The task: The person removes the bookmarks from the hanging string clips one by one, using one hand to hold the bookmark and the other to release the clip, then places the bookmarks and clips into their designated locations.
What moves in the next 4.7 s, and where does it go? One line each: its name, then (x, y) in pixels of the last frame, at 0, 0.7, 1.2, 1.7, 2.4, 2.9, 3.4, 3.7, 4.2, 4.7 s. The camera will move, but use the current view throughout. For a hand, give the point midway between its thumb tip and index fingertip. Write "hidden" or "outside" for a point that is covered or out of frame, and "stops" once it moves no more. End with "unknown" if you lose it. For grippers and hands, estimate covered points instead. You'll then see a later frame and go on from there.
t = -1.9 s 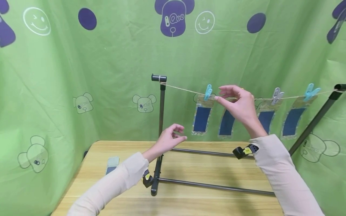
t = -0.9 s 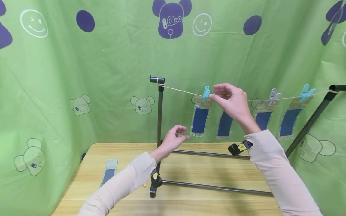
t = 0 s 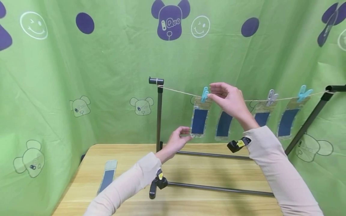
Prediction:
blue bookmark with patterned border: (200, 118) (199, 120) (200, 122) (199, 121) (198, 120) (197, 119) (196, 119) (195, 120) (192, 121) (190, 121)
left hand: (200, 133) (200, 136) (199, 138) (199, 138) (197, 137) (196, 136) (195, 137) (194, 137) (191, 139) (190, 139)

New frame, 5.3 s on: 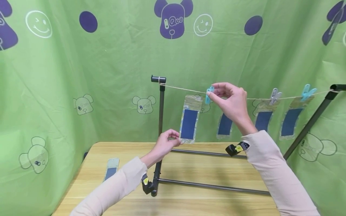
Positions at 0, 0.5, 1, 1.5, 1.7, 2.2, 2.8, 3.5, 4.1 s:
blue bookmark with patterned border: (190, 120) (186, 121) (183, 122) (178, 122) (177, 123) (173, 125) (167, 127) (159, 130) (154, 132)
teal clothespin: (209, 95) (207, 99) (206, 101) (206, 103) (205, 104) (204, 109) (202, 115) (199, 119) (196, 123)
left hand: (189, 138) (186, 140) (182, 141) (179, 141) (177, 142) (174, 144) (168, 146) (161, 149) (156, 151)
right hand: (218, 90) (216, 93) (215, 95) (214, 97) (214, 98) (213, 102) (211, 109) (208, 114) (205, 118)

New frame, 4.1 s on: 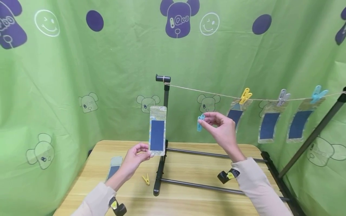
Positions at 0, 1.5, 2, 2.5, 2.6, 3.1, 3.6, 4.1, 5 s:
blue bookmark with patterned border: (157, 131) (138, 138) (131, 141) (126, 144) (125, 145) (119, 149) (116, 152) (112, 156) (112, 162)
teal clothespin: (200, 123) (188, 135) (185, 139) (180, 142) (179, 142) (176, 145) (172, 151) (166, 157) (160, 166)
left hand: (159, 150) (140, 157) (134, 161) (130, 165) (129, 165) (124, 169) (121, 171) (117, 174) (115, 176)
right hand: (210, 118) (198, 131) (193, 135) (189, 138) (188, 138) (184, 142) (181, 147) (175, 154) (170, 162)

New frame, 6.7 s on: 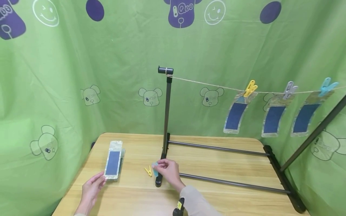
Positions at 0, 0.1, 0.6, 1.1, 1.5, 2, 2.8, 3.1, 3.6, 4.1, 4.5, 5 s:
blue bookmark with patterned border: (114, 160) (114, 160) (112, 163) (113, 164) (114, 165) (113, 165) (115, 166) stops
left hand: (114, 173) (114, 173) (114, 175) (114, 176) (114, 178) (114, 178) (116, 178) (116, 178) (115, 179) (114, 179) stops

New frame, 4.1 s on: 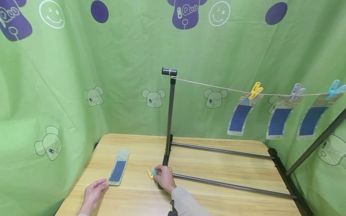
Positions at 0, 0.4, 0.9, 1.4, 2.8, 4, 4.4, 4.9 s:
left hand: (117, 181) (115, 181) (115, 179) (115, 175) (125, 166) (136, 159) (138, 157) (144, 155)
right hand: (163, 171) (163, 171) (164, 167) (164, 165) (169, 164) (178, 158) (183, 154) (189, 151)

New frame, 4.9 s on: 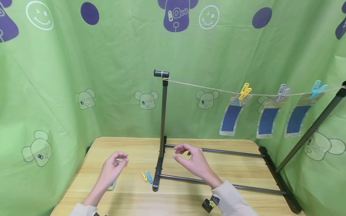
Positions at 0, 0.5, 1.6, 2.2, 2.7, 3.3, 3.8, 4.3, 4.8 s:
left hand: (138, 157) (145, 154) (164, 149) (173, 148) (181, 148) (188, 145) (193, 140) (200, 139) (207, 135)
right hand: (182, 152) (189, 148) (208, 137) (218, 132) (227, 127) (238, 120) (247, 114) (256, 107) (263, 100)

